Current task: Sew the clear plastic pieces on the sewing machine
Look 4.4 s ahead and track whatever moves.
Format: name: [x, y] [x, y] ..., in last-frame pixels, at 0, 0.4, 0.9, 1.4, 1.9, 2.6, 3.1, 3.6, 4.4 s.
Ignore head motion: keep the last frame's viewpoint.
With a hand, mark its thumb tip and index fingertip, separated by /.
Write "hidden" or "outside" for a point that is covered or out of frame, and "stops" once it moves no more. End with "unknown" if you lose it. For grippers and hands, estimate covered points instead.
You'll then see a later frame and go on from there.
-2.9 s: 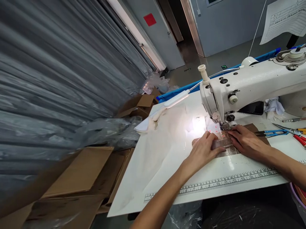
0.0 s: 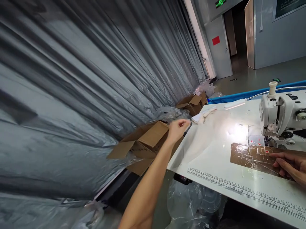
translucent plastic piece: hidden [207, 135] [232, 147] [244, 145] [248, 152] [254, 154] [253, 150] [253, 151] [258, 152]
right hand: [274, 159]/[266, 157] [270, 162]/[264, 160] [269, 159]/[263, 157] [277, 150]/[271, 149] [278, 151]/[272, 149] [264, 165]/[260, 163] [268, 147]/[267, 152] [268, 146]/[269, 152] [268, 158]/[261, 155]

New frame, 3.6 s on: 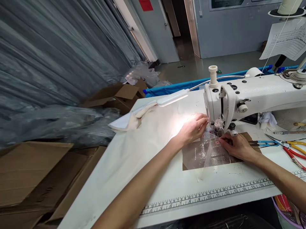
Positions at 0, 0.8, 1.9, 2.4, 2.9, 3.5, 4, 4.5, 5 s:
translucent plastic piece: [207, 149] [211, 149] [214, 147] stops
right hand: [219, 140]/[220, 144] [220, 152]/[214, 151] [221, 147]/[214, 144] [223, 147]/[214, 143] [223, 147]/[215, 143] [223, 149]/[215, 145] [228, 149]/[216, 148] [224, 152]/[216, 154] [225, 152]/[216, 154]

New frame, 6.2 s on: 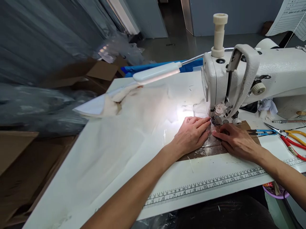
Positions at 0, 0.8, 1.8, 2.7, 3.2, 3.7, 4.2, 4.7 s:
translucent plastic piece: [210, 133] [210, 129] [210, 128] [211, 128] [211, 128] [209, 125] [209, 123] [209, 121]
left hand: [210, 130]/[212, 124] [210, 131]/[213, 125] [210, 138]/[212, 137] [210, 140]/[213, 139] [211, 141]/[212, 140] [210, 143]/[210, 140] [210, 141]/[212, 134] [210, 138]/[210, 129]
right hand: [221, 137]/[213, 135] [221, 137]/[211, 134] [223, 137]/[212, 133] [223, 136]/[212, 132] [222, 137]/[212, 133] [222, 136]/[212, 132] [221, 136]/[213, 131] [222, 134]/[213, 129]

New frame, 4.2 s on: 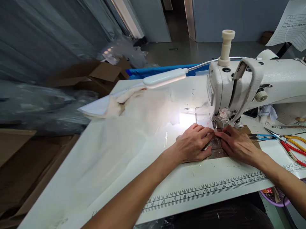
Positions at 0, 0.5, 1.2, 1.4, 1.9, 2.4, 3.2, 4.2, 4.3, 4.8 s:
translucent plastic piece: [210, 127] [210, 124] [207, 120] [207, 120] [205, 117] [187, 108] hidden hidden hidden hidden
translucent plastic piece: hidden hidden hidden hidden hidden hidden [115, 162] [214, 145] [215, 146] [206, 145]
left hand: [211, 144]/[213, 137] [211, 142]/[212, 133] [214, 140]/[209, 130] [214, 139]/[211, 129] [204, 121]/[206, 121] [182, 109]/[189, 107] [110, 153]/[111, 158] [209, 136]/[212, 132] [214, 140]/[215, 136] [195, 132]/[195, 126]
right hand: [222, 139]/[214, 135] [223, 138]/[214, 133] [230, 121]/[227, 130] [232, 128]/[229, 124] [231, 134]/[225, 128] [232, 135]/[225, 128] [232, 137]/[225, 131] [231, 136]/[223, 136] [225, 148]/[223, 146] [229, 134]/[227, 132]

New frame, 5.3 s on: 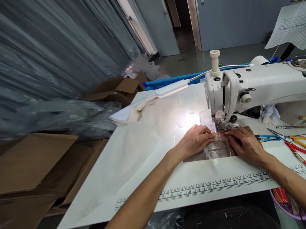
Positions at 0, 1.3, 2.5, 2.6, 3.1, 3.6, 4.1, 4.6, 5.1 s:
translucent plastic piece: [214, 146] [204, 141] [213, 142] [214, 142] [213, 141] [214, 141] [214, 140] [214, 139] [215, 138]
left hand: [213, 138]/[213, 138] [210, 119]/[210, 116] [215, 144]/[216, 145] [214, 145]/[216, 146] [213, 144]/[214, 147] [214, 145]/[216, 146] stops
right hand: [230, 136]/[224, 135] [218, 138]/[214, 136] [227, 151]/[215, 149] [227, 148]/[217, 150] [224, 140]/[215, 136] [224, 140]/[216, 134] [227, 139]/[217, 134] [227, 142]/[217, 139] [228, 139]/[217, 134]

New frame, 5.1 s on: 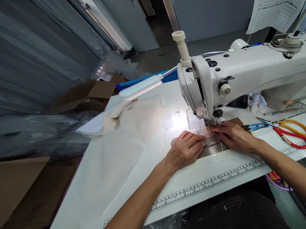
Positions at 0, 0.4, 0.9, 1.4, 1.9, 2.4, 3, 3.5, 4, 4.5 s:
left hand: [204, 142]/[207, 143] [204, 143]/[207, 143] [207, 152]/[203, 133] [205, 148]/[204, 134] [205, 140]/[204, 131] [203, 131]/[202, 127] [202, 132]/[205, 124] [204, 132]/[205, 123] [201, 142]/[204, 142] [201, 146]/[206, 142]
right hand: [218, 134]/[207, 130] [216, 142]/[206, 142] [217, 142]/[206, 142] [218, 141]/[207, 142] [218, 142]/[207, 142] [214, 137]/[204, 134] stops

